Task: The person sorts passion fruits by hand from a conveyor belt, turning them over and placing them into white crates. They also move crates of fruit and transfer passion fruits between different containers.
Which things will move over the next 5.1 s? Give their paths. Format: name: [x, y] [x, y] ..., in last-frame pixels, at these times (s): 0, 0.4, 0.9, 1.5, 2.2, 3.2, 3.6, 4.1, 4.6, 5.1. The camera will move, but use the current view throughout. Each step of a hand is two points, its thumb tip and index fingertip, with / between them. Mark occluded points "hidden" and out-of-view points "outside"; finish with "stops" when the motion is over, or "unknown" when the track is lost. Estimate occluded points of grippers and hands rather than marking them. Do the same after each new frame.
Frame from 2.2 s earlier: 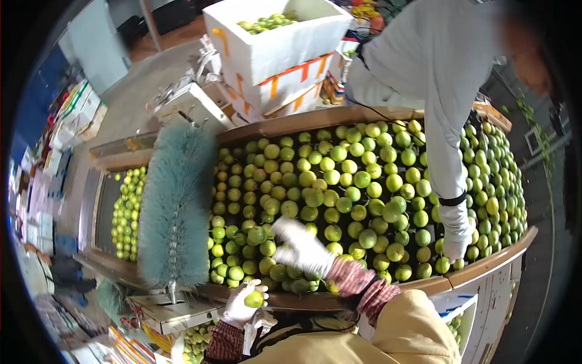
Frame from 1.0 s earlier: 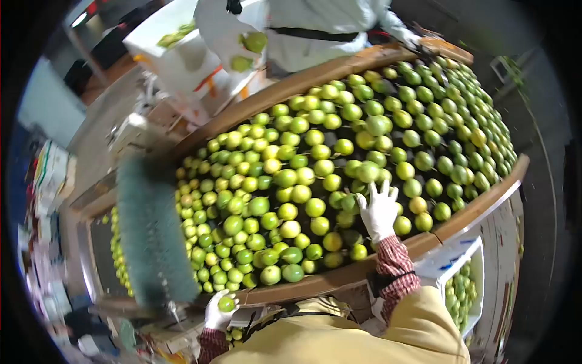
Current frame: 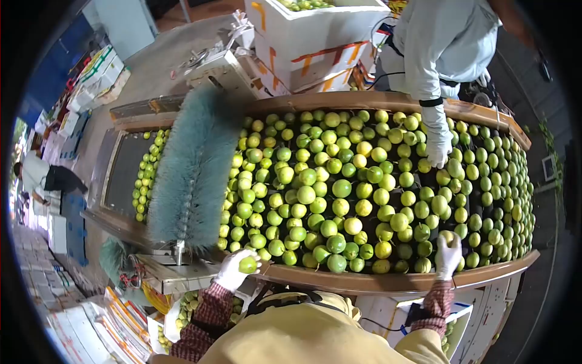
yellowish passion fruit: [447, 238] [257, 249] hidden hidden hidden hidden hidden hidden hidden hidden
yellow-green passion fruit: hidden hidden hidden hidden [355, 121] [219, 223] [214, 236] [201, 232] [192, 303] [188, 309]
yellow-green passion fruit: hidden hidden hidden hidden hidden hidden [217, 219] [211, 208] [195, 291] [188, 298]
pale yellow passion fruit: hidden hidden hidden hidden hidden hidden hidden [194, 215] [184, 293] [180, 300]
left hand: [246, 250]/[253, 253] [256, 257]/[262, 243] [203, 306]/[200, 307] [229, 242]/[221, 240] [227, 240]/[222, 230] [212, 205]/[222, 204] [216, 221]/[221, 212] [180, 214]/[203, 208] [171, 291]/[191, 287] [169, 302]/[186, 295]
right hand: [442, 236]/[452, 233] [269, 261]/[265, 231] [277, 182]/[282, 175] [272, 259]/[265, 249] [349, 128]/[360, 116] [245, 165]/[244, 155] [269, 130]/[272, 130] [209, 190]/[211, 186] [238, 156]/[237, 153] [215, 183]/[215, 180]

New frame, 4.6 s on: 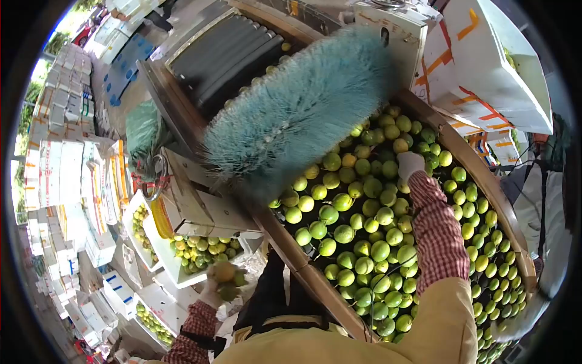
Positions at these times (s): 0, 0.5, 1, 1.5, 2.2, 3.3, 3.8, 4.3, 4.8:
yellow-green passion fruit: [227, 291] [215, 291] [195, 273] hidden hidden hidden hidden hidden hidden
yellow-green passion fruit: [240, 278] [224, 278] hidden hidden hidden hidden hidden hidden hidden
pale yellow passion fruit: [223, 271] [211, 274] [189, 261] hidden hidden hidden hidden hidden hidden
yellowish passion fruit: hidden hidden hidden [304, 194] [279, 216] [225, 245] hidden hidden hidden
yellow-green passion fruit: hidden hidden hidden hidden [295, 228] [241, 251] hidden hidden hidden
light green passion fruit: hidden hidden hidden hidden hidden hidden hidden [368, 144] [246, 241]
left hand: [208, 262]/[234, 266] [195, 267]/[221, 270] [177, 259]/[193, 258] [212, 255]/[215, 251] [267, 196]/[291, 210] [215, 233]/[235, 241] [206, 240]/[200, 236] [264, 218]/[272, 217] [248, 216]/[254, 231]
right hand: [402, 167]/[401, 161] [352, 167]/[352, 163] [202, 279]/[196, 255] [280, 204]/[292, 194] [342, 157]/[337, 153] [302, 231]/[309, 218] [401, 125]/[404, 122] [361, 161]/[369, 143] [315, 199]/[306, 187]

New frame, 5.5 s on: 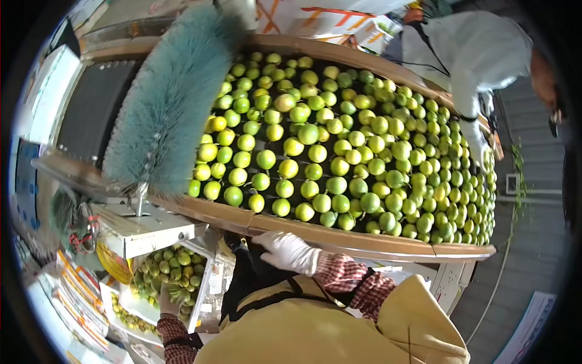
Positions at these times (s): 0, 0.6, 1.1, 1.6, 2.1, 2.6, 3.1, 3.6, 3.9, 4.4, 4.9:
yellow-green passion fruit: hidden hidden hidden hidden [386, 133] [210, 192] [188, 208] [175, 222] [174, 216] hidden hidden
green passion fruit: hidden hidden hidden hidden hidden hidden [204, 159] [178, 196] [172, 192] hidden hidden
left hand: [171, 287]/[165, 282] [196, 242]/[198, 239] [179, 240]/[180, 239] [182, 212]/[184, 209] [187, 212]/[186, 207] [205, 176]/[213, 175] [191, 180]/[194, 163] [169, 190]/[184, 189] [154, 191]/[180, 187] [141, 267]/[136, 268] [148, 248]/[147, 246]
right hand: [265, 256]/[259, 238] [331, 191]/[360, 175] [424, 206]/[428, 206] [406, 134]/[409, 133] [381, 131]/[388, 129] [285, 135]/[276, 116] [205, 166]/[206, 158] [262, 115]/[264, 96] [188, 202]/[182, 172] [287, 121]/[289, 112] [276, 65]/[288, 58]

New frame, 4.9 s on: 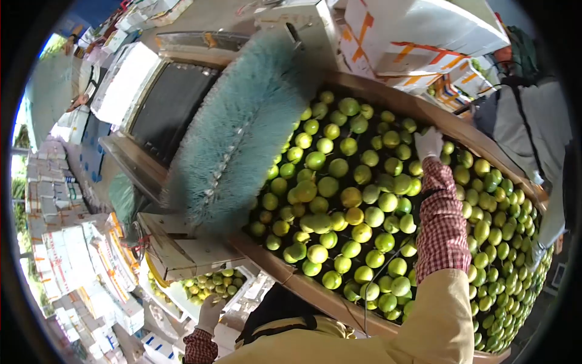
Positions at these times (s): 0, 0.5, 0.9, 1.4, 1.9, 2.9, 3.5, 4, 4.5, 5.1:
pale green passion fruit: hidden [408, 159] [394, 232] [300, 280] hidden hidden hidden hidden hidden hidden
left hand: [223, 302]/[220, 295] [222, 298]/[221, 294] [223, 286]/[224, 280] [304, 290]/[314, 269] [260, 237]/[262, 223] [213, 236]/[217, 234] [204, 245]/[209, 243] [202, 245]/[207, 241] [216, 239]/[221, 234] [200, 231]/[223, 231]
right hand: [418, 134]/[432, 129] [421, 155]/[414, 148] [415, 229]/[395, 220] [307, 286]/[310, 270] [473, 250]/[484, 252] [387, 290]/[411, 284] [372, 309]/[392, 304] [382, 286]/[406, 281] [319, 249]/[318, 224] [227, 244]/[228, 223]

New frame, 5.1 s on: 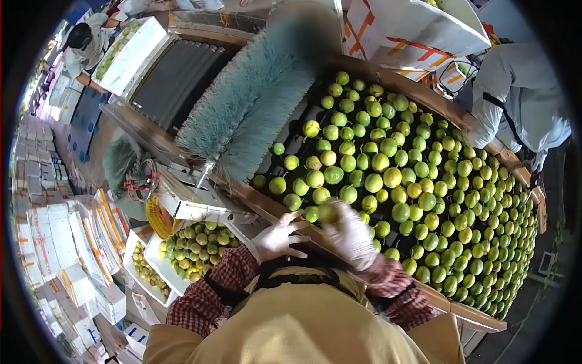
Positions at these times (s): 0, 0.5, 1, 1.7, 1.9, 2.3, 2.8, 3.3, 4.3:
yellow-green passion fruit: [331, 214] [210, 249] hidden hidden hidden hidden hidden hidden hidden
yellowish passion fruit: [315, 178] [311, 166] [241, 230] [222, 239] hidden hidden hidden hidden hidden
yellow-red passion fruit: hidden hidden hidden [393, 178] [393, 178] [373, 172] [345, 164] [314, 155] hidden
left hand: [285, 215]/[305, 215] [195, 252]/[205, 251] [240, 226]/[244, 221] [229, 240]/[227, 225] [189, 233]/[195, 236] [219, 217]/[218, 215] [245, 198]/[247, 192] [281, 177]/[283, 152] [189, 213]/[190, 214]
right hand: [326, 227]/[329, 204] [313, 187]/[312, 172] [297, 185]/[296, 167] [254, 218]/[252, 198] [329, 182]/[333, 168] [371, 160]/[383, 163] [369, 161]/[382, 159] [331, 149]/[307, 150] [362, 231]/[376, 223]

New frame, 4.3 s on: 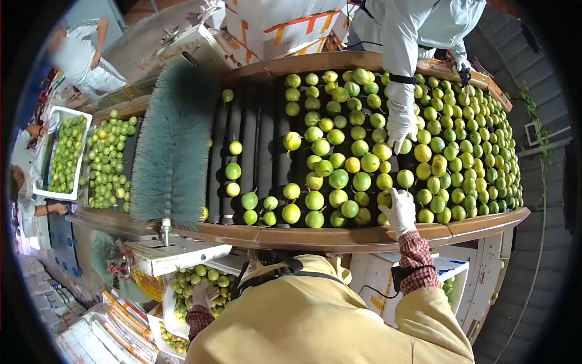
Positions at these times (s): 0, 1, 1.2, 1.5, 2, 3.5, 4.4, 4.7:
left hand: [205, 280]/[205, 280] [199, 267]/[201, 267] [190, 269]/[193, 269] [194, 271]/[197, 272] [193, 284]/[195, 285] [189, 254]/[187, 253] [167, 258]/[161, 254] [140, 264]/[134, 258]
right hand: [382, 206]/[391, 192] [269, 194]/[280, 174] [303, 165]/[315, 144] [286, 159]/[293, 147] [362, 78]/[361, 74] [313, 224]/[317, 227] [298, 222]/[302, 223] [294, 222]/[298, 224]

